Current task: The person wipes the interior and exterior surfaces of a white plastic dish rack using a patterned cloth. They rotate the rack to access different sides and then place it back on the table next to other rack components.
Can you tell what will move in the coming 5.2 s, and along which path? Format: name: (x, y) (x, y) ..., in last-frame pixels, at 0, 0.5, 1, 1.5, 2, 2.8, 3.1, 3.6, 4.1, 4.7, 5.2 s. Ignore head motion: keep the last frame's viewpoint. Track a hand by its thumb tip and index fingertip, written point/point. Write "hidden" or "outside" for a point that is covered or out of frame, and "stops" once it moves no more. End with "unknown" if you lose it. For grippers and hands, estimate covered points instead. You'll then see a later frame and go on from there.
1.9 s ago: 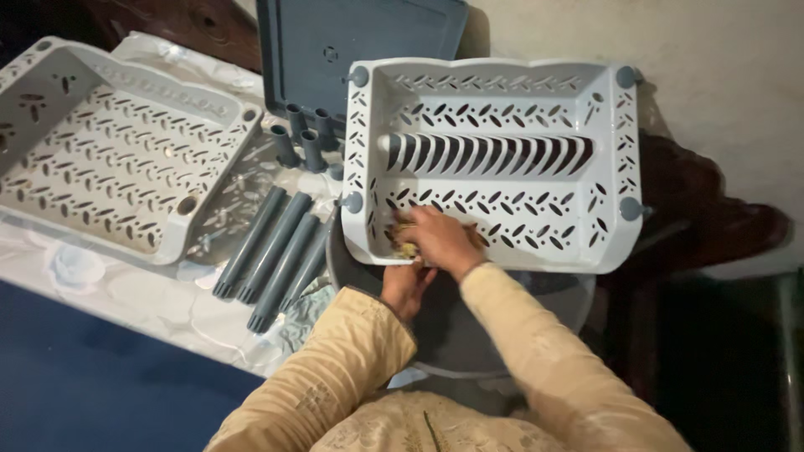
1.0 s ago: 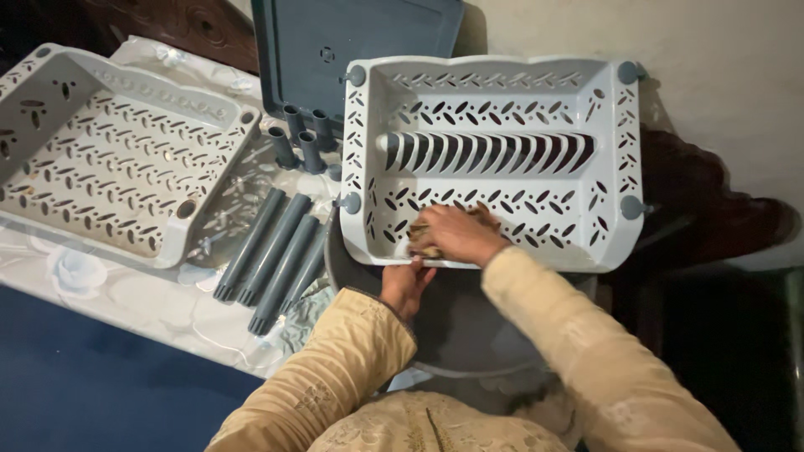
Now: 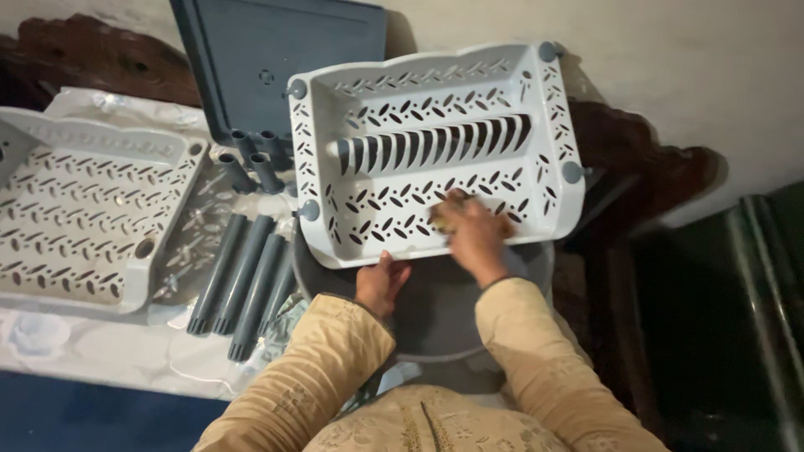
brown and yellow patterned cloth: (462, 216) (452, 213) (454, 203) (476, 191) (470, 197) (490, 188) (427, 208) (453, 205) (436, 207) (445, 198) (474, 180)
left hand: (385, 252)/(396, 256) (433, 212)/(424, 201) (486, 221)/(492, 214) (510, 215)/(518, 206) (490, 212)/(493, 211) (530, 219)/(530, 220) (453, 230)/(465, 234) (491, 226)/(503, 225) (470, 237)/(483, 232) (483, 227)/(495, 219) (520, 172)/(516, 168)
right hand: (455, 237)/(443, 213) (487, 240)/(482, 245) (499, 238)/(498, 230) (496, 243)/(495, 238) (496, 241)/(495, 232) (496, 237)/(495, 224) (493, 238)/(495, 225) (493, 240)/(495, 227) (495, 241)/(496, 228) (493, 241)/(493, 230) (493, 237)/(493, 223)

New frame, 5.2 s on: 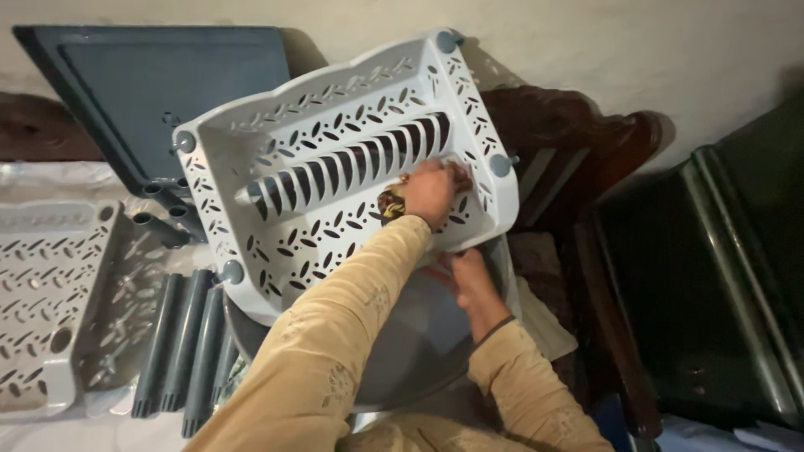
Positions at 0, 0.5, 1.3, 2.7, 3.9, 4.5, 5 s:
brown and yellow patterned cloth: (412, 195) (418, 207) (422, 197) (420, 195) (400, 304) (390, 303) (398, 286)
left hand: (456, 179)/(452, 175) (454, 238)/(465, 233) (461, 207)/(466, 201) (452, 193)/(452, 186) (396, 323)/(392, 299) (369, 308)/(364, 296) (405, 301)/(391, 257)
right hand: (442, 250)/(440, 235) (444, 252)/(440, 240) (440, 250)/(440, 240) (439, 249)/(438, 233) (419, 293)/(414, 278) (405, 318)/(404, 281) (407, 280)/(395, 265)

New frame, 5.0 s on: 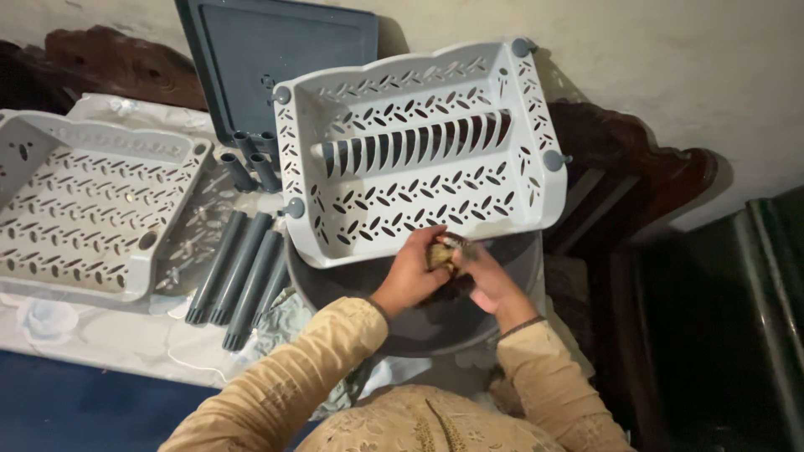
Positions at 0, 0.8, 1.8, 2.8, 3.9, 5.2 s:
brown and yellow patterned cloth: (443, 257) (406, 248) (437, 239) (497, 177) (484, 219) (432, 237)
left hand: (448, 270)/(442, 229) (393, 223)/(406, 226) (429, 224)/(417, 206) (395, 248)/(382, 191) (387, 255)/(383, 192) (389, 256)/(384, 193)
right hand: (453, 252)/(443, 240) (383, 270)/(418, 220) (451, 210)/(444, 216) (485, 192)/(495, 190) (498, 238)/(490, 225) (446, 265)/(447, 243)

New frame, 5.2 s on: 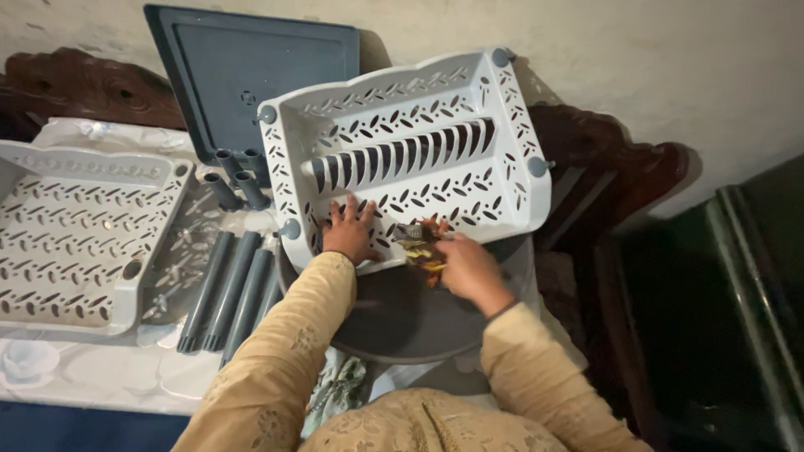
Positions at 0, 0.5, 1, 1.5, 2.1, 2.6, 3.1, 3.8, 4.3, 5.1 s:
white dish rack with plate slots: (403, 162) (404, 162) (406, 163) (409, 163) (402, 171) (409, 170) (413, 169) (410, 168) (407, 168) (455, 159)
brown and yellow patterned cloth: (423, 245) (520, 215) (446, 233) (363, 284) (489, 185) (364, 211) (363, 238) (395, 184) (370, 240) (450, 281)
left hand: (381, 266)/(372, 203) (380, 264)/(371, 202) (377, 258)/(371, 203) (376, 215)/(374, 207) (395, 264)/(398, 239) (382, 266)/(373, 251) (379, 273)/(377, 278) (387, 268)/(382, 271) (381, 268)/(380, 274) (358, 254)/(353, 234)
right hand: (439, 272)/(439, 249) (528, 244)/(526, 226) (454, 255)/(451, 237) (389, 291)/(373, 286) (496, 212)/(503, 190) (372, 224)/(368, 216) (385, 246)/(372, 246) (395, 187)/(398, 185) (388, 242)/(380, 236) (472, 284)/(462, 268)

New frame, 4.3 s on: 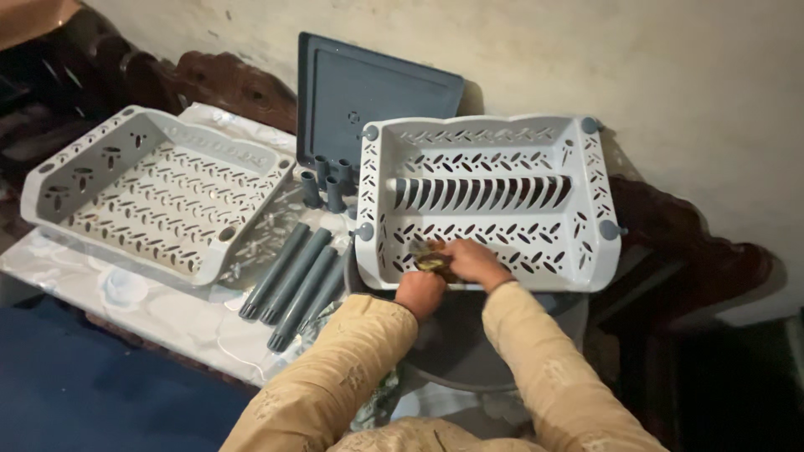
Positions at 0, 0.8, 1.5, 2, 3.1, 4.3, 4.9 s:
white dish rack with plate slots: (484, 202) (545, 192) (477, 147) (466, 165) (477, 170) (480, 166) (482, 164)
brown and yellow patterned cloth: (433, 259) (499, 317) (487, 300) (505, 304) (439, 213) (440, 161) (440, 159)
left hand: (436, 288)/(433, 293) (440, 258)/(441, 240) (377, 202)/(398, 222) (369, 192)/(372, 181) (375, 172)/(382, 187) stops
right hand: (449, 264)/(443, 258) (521, 325)/(514, 308) (476, 325)/(475, 295) (505, 276)/(498, 275) (421, 230)/(412, 212) (423, 158)/(415, 139) (422, 168)/(417, 149)

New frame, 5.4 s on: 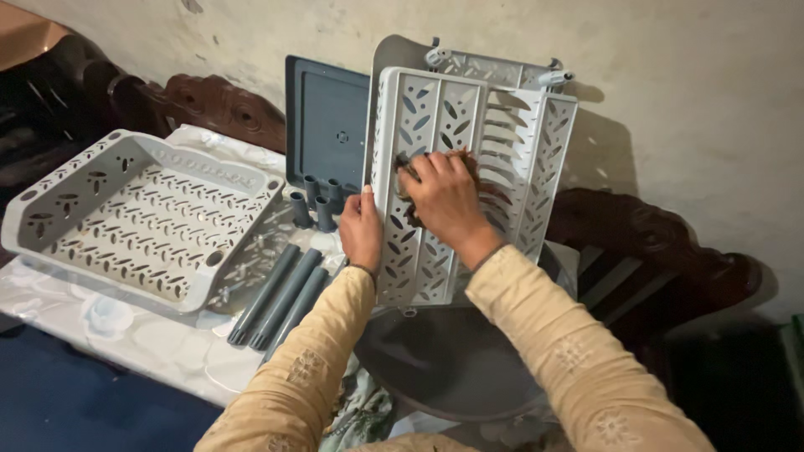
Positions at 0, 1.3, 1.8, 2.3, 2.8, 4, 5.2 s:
white dish rack with plate slots: (469, 183) (460, 186) (464, 184) (456, 185) (460, 188) (457, 191) (458, 195)
brown and yellow patterned cloth: (430, 183) (422, 207) (427, 120) (412, 273) (439, 112) (447, 112) (447, 125)
right hand: (412, 189)/(403, 177) (404, 202)/(396, 187) (400, 126)/(408, 91) (401, 284)/(393, 274) (421, 121)/(440, 89) (433, 112)/(449, 88) (430, 123)/(430, 104)

